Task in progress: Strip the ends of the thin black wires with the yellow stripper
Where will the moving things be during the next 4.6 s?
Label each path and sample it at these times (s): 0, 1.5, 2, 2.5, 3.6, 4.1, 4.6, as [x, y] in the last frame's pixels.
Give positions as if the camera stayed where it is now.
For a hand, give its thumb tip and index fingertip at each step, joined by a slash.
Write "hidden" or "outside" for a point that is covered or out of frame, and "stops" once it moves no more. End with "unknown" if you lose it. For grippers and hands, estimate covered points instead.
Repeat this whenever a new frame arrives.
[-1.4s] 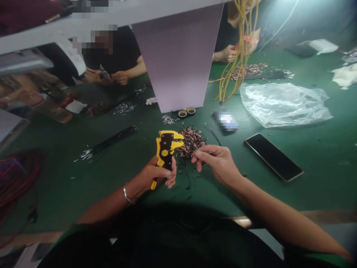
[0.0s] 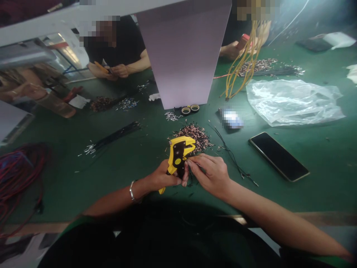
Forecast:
yellow and black wire stripper: [177, 161] [174, 161] [176, 155] [172, 148] [175, 155] stops
thin black wire: [188, 162] [185, 161] [192, 158] [199, 145] [199, 144] [198, 146] [198, 147]
left hand: [184, 184]/[186, 180] [187, 175]/[179, 176] [182, 175]/[181, 171] [170, 171]/[186, 157] [174, 176]/[192, 165] [173, 180]/[196, 159] [174, 182]/[193, 160]
right hand: [191, 162]/[187, 166] [188, 164]/[183, 166] [193, 159]/[188, 162] [201, 145]/[198, 148] [202, 145]/[201, 145] [199, 148]/[198, 149] [199, 150]/[199, 149]

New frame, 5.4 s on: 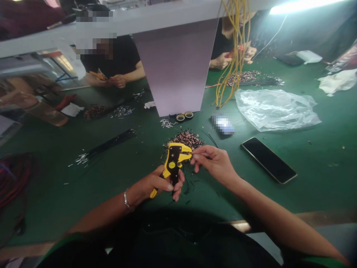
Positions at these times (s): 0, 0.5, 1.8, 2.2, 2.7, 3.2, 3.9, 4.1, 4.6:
yellow and black wire stripper: [172, 165] [170, 165] [170, 166] [171, 164] [164, 156] [161, 152] [166, 155] stops
thin black wire: [193, 154] [192, 154] [192, 155] [194, 155] [193, 154] [189, 165] [184, 174] stops
left hand: [171, 190]/[183, 181] [173, 189]/[180, 183] [176, 190]/[177, 185] [174, 188]/[175, 182] [168, 180]/[172, 173] [172, 172]/[172, 164] [175, 175]/[174, 167] stops
right hand: [193, 156]/[193, 156] [193, 156]/[194, 156] [195, 157]/[194, 157] [194, 157]/[194, 157] [194, 157]/[194, 156] [192, 166]/[189, 168] [185, 176]/[184, 180] stops

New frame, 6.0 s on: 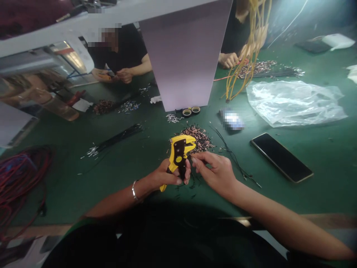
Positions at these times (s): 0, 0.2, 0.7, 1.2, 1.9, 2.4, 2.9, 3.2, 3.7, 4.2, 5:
left hand: [182, 184]/[189, 170] [183, 184]/[189, 172] [187, 183]/[188, 178] [190, 178]/[186, 178] [188, 175]/[184, 172] [189, 178]/[186, 172] [188, 176]/[183, 170] [183, 180]/[187, 169] [179, 180]/[188, 163] [178, 191]/[189, 171] [184, 186]/[187, 178]
right hand: [196, 158]/[191, 162] [195, 160]/[191, 163] [192, 162]/[191, 169] [191, 163]/[190, 169] [191, 160]/[189, 164] [192, 160]/[191, 167] [192, 159]/[192, 167] [192, 159]/[191, 164] [196, 157]/[195, 162] [195, 157]/[195, 164] [192, 162]/[192, 170]

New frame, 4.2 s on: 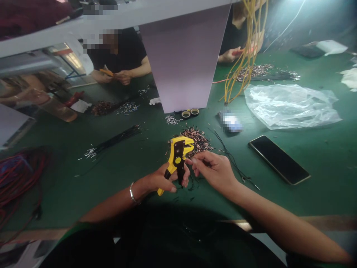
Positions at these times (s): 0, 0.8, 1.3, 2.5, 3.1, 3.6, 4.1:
left hand: [176, 193]/[188, 173] [183, 188]/[186, 180] [187, 184]/[184, 179] [188, 184]/[187, 176] [187, 185]/[189, 175] [188, 182]/[187, 176] [189, 179]/[184, 177]

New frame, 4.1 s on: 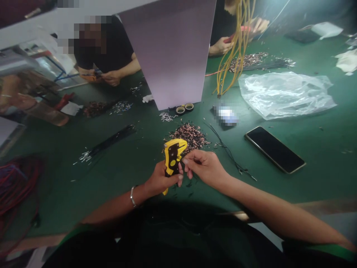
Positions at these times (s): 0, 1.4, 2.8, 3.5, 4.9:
yellow and black wire stripper: [172, 162] [168, 152] [169, 155] [174, 149] [198, 139]
thin black wire: [184, 159] [185, 156] [188, 151] stops
left hand: [185, 176]/[181, 174] [178, 172]/[180, 159] [178, 171]/[174, 150] [181, 157]/[184, 146] [180, 156]/[185, 155]
right hand: [184, 161]/[186, 168] [185, 158]/[187, 161] [188, 150]/[190, 155] [182, 150]/[182, 157] [190, 142]/[184, 133]

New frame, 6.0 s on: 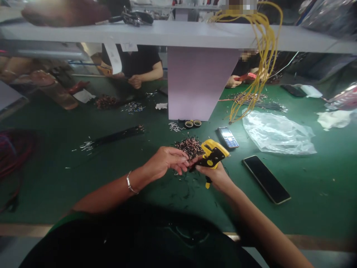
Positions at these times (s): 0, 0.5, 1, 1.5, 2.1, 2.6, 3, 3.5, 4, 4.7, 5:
yellow and black wire stripper: [211, 161] [217, 157] [216, 160] [222, 159] [217, 161] [207, 164] [205, 162] [204, 162] [217, 156] [221, 157] [221, 156]
thin black wire: [187, 162] [196, 165] [197, 167] [198, 164] [190, 155] [187, 150] [185, 148] [184, 147] [190, 160] stops
left hand: [190, 160]/[188, 160] [197, 169]/[195, 172] [199, 173]/[198, 175] [199, 168]/[198, 170] [191, 156]/[192, 156] [186, 150]/[188, 150] [185, 149]/[189, 146] [184, 147]/[189, 144] [188, 159]/[197, 159] [191, 161]/[194, 160] [192, 163]/[194, 163]
right hand: [196, 167]/[196, 162] [198, 163]/[200, 157] [198, 165]/[201, 160] [202, 162]/[206, 158] [200, 166]/[202, 160] [195, 177]/[192, 163] [195, 178]/[191, 159] [195, 176]/[192, 162] [200, 165]/[200, 151] [204, 170]/[201, 155] [206, 172]/[203, 158]

